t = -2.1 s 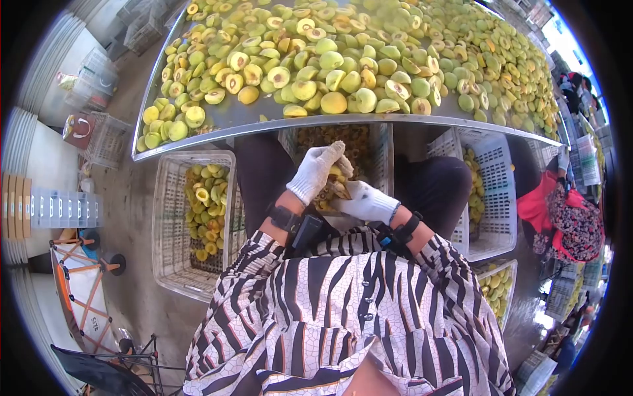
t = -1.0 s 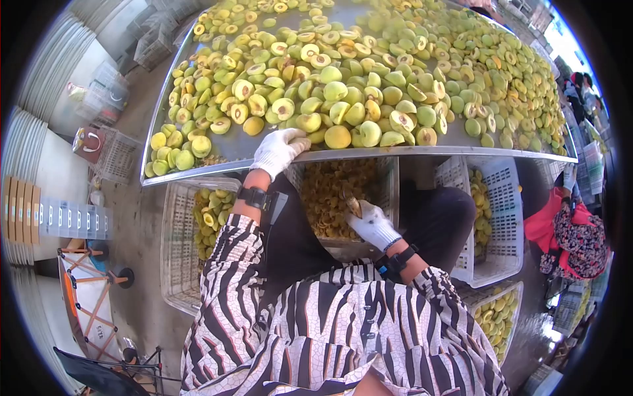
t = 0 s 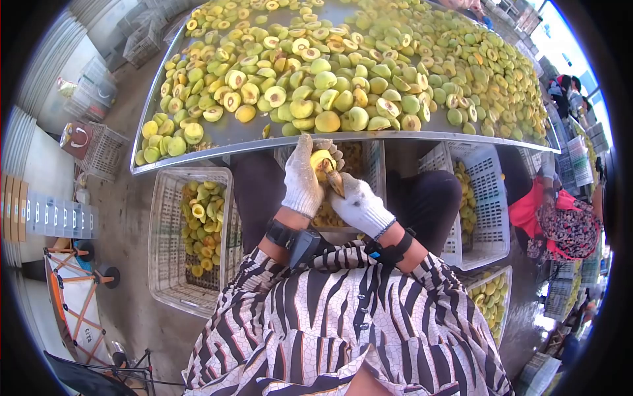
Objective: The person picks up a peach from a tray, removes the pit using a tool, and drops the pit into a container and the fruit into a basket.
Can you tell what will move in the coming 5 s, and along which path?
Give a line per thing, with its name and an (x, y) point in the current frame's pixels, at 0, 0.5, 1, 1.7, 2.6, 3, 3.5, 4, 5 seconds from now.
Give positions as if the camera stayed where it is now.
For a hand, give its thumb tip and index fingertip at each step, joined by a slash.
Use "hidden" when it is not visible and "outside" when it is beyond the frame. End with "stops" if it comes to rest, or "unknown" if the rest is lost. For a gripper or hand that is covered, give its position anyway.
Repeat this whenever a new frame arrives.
wooden-handled pitting tool: (335, 181) (336, 196) (346, 182) (345, 182) (338, 198) (337, 198) (331, 200) (337, 194) (339, 192)
yellow peach half with red center: (322, 162) (333, 177) hidden hidden hidden hidden hidden hidden hidden
golden peach half: (302, 108) (302, 108) (302, 108) (284, 136) (328, 183) (327, 181) (327, 183) (306, 177) hidden
left hand: (302, 136)/(325, 144) (329, 144)/(342, 169) (228, 128)/(212, 123) (262, 120)/(284, 118) (314, 152)/(332, 170) (316, 152)/(334, 165) (315, 149)/(334, 171) (284, 147)/(305, 158) (305, 121)/(294, 111)
right hand: (329, 193)/(337, 188) (329, 215)/(328, 218) (338, 197)/(344, 204) (338, 191)/(342, 190) (343, 210)/(348, 202) (333, 212)/(334, 209) (326, 217)/(331, 226) (336, 203)/(339, 198) (342, 201)/(343, 198)

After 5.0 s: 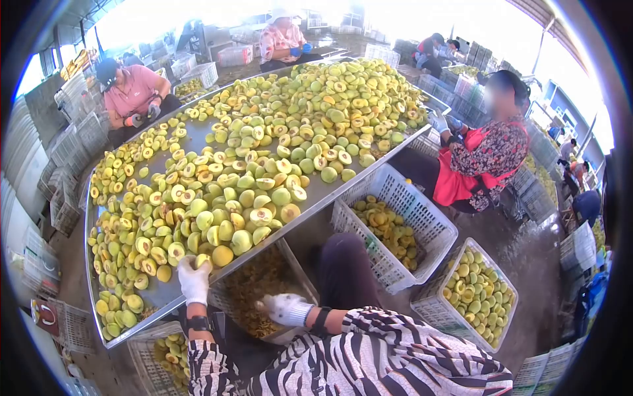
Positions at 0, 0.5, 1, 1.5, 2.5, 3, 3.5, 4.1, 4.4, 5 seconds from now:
wooden-handled pitting tool: (261, 305) (243, 303) (250, 306) (255, 317) (242, 307) (256, 302) stops
yellow-green peach half: (203, 261) (219, 299) (232, 304) (240, 309) (229, 308) hidden hidden hidden hidden hidden
left hand: (205, 264)/(194, 259) (199, 289)/(210, 284) (213, 293)/(224, 290) (221, 290)/(238, 298) (217, 299)/(219, 295) (198, 270)/(182, 266) (179, 279)/(171, 273) (177, 283)/(169, 276) (176, 279)/(170, 274) (194, 269)/(178, 263)
right hand: (266, 311)/(268, 307) (244, 314)/(252, 305) (254, 315)/(258, 307) (256, 331)/(259, 327) (242, 310)/(238, 303) (256, 308)/(261, 301) stops

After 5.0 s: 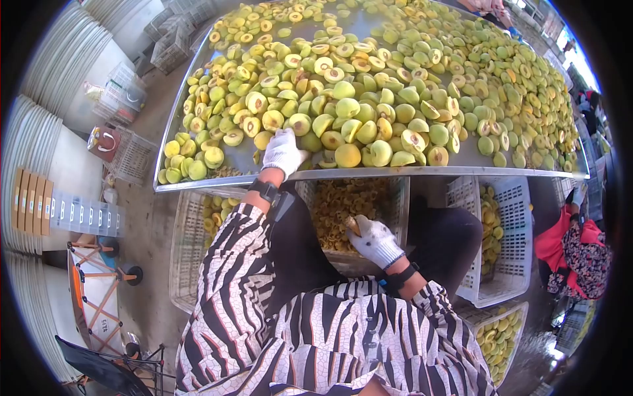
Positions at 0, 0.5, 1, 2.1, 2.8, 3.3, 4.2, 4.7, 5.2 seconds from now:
wooden-handled pitting tool: (352, 225) (371, 192) (278, 151) (267, 135) (272, 130) (283, 121) (288, 151) (279, 162) (266, 162)
pale yellow peach half: hidden hidden hidden hidden hidden hidden hidden (222, 156) (208, 198)
left hand: (306, 152)/(290, 136) (275, 153)/(274, 149) (239, 149)/(238, 145) (245, 135)/(260, 137) (255, 137)/(262, 136) (266, 143)/(270, 138) (266, 136)/(266, 130) (217, 156)/(219, 149) (202, 198)/(205, 191)
right hand: (349, 230)/(357, 227) (359, 201)/(364, 191) (284, 148)/(280, 144) (272, 148)/(280, 138) (277, 137)/(280, 135) (283, 131)/(288, 131) (292, 164)/(291, 150) (291, 159)/(290, 153) (275, 163)/(273, 153)

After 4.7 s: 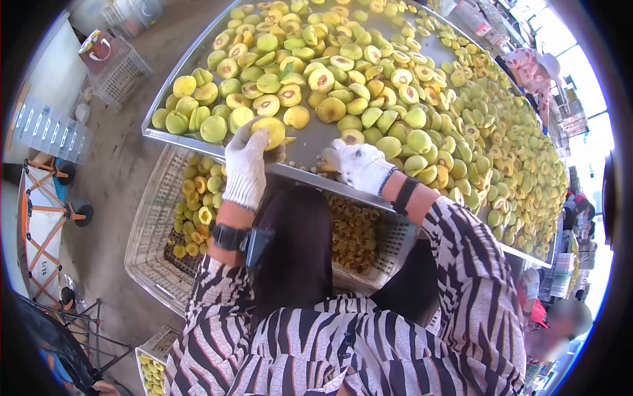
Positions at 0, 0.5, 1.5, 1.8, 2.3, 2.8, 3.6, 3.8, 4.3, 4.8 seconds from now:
wooden-handled pitting tool: (327, 164) (307, 155) (291, 108) (302, 101) (382, 223) (398, 270) (381, 274) (387, 280) (387, 290) (385, 279)
pale yellow peach half: (268, 132) (228, 180) hidden hidden hidden hidden hidden hidden hidden hidden
orange-yellow peach half: (297, 118) (297, 118) (289, 117) (289, 114) (339, 223) (397, 261) (392, 269) (396, 271) (399, 286) (400, 280)
left hand: (262, 129)/(265, 119) (221, 179)/(225, 167) (171, 227)/(194, 217) (215, 203)/(241, 197) (318, 204)/(337, 201) (394, 253)/(411, 238) (397, 238)/(401, 256) (402, 239)/(406, 262) (416, 258)/(406, 280) (413, 250)/(410, 274)
right hand: (345, 168)/(343, 159) (319, 161)/(319, 147) (293, 118)/(298, 101) (286, 128)/(296, 108) (364, 231)/(376, 218) (389, 281)/(393, 275) (375, 287)/(376, 276) (381, 297)/(378, 285) (379, 308)/(376, 298) (377, 295)/(377, 281)

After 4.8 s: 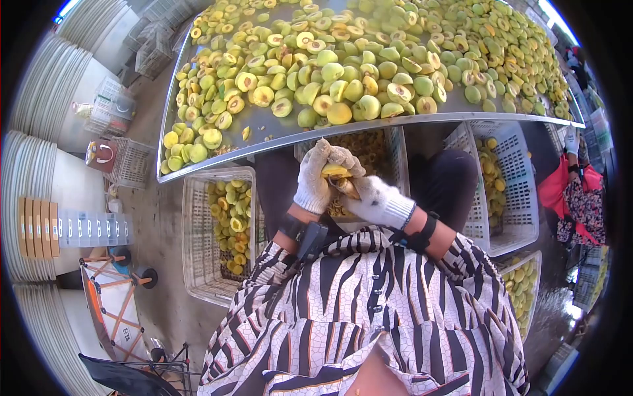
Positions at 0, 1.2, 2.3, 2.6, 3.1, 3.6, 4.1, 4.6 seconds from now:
wooden-handled pitting tool: (347, 187) (354, 180) (347, 142) (340, 169) (340, 181) (339, 186) stops
orange-yellow peach half: (335, 173) (241, 171) hidden hidden hidden hidden hidden hidden
light green peach half: (282, 107) (282, 107) (324, 141) (319, 157) (325, 165) (328, 172) (327, 173) (333, 174)
left hand: (318, 141)/(338, 163) (232, 160)/(233, 158) (303, 124)/(314, 115) (288, 138)/(311, 134) (300, 148)/(326, 147) (305, 152)/(328, 156) (305, 153)/(328, 159) (318, 140)/(339, 163)
right hand: (343, 203)/(345, 193) (355, 186)/(361, 180) (333, 147)/(330, 148) (336, 181)/(343, 169) (339, 194)/(346, 184) (339, 201)/(343, 189) (337, 205)/(340, 195) (336, 202)/(344, 199)

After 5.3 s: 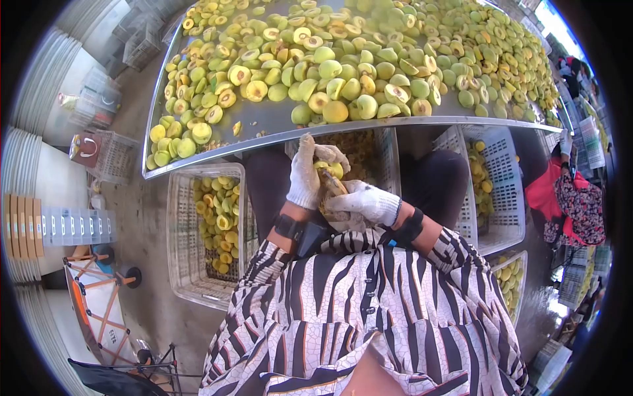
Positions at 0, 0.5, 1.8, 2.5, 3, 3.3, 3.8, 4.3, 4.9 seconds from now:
wooden-handled pitting tool: (333, 184) (336, 183) (347, 137) (341, 166) (342, 179) (346, 187) (349, 200) (363, 188) (365, 178)
light green peach half: (329, 170) (258, 161) hidden hidden hidden hidden hidden hidden hidden
green peach half: (302, 114) (302, 114) (334, 141) (320, 150) (337, 163) (341, 171) (337, 179) hidden hidden
left hand: (305, 135)/(327, 159) (234, 141)/(249, 142) (324, 128)/(319, 119) (298, 132)/(315, 129) (316, 138)/(336, 145) (325, 139)/(343, 155) (323, 147)/(335, 164) (231, 163)/(233, 158) (308, 77)/(301, 77)
right hand: (328, 205)/(334, 209) (347, 195)/(349, 187) (342, 137)/(345, 138) (337, 169)/(343, 165) (342, 194)/(344, 187) (340, 206)/(342, 206) (348, 217)/(348, 218) (362, 205)/(362, 203) (364, 188)/(367, 182)

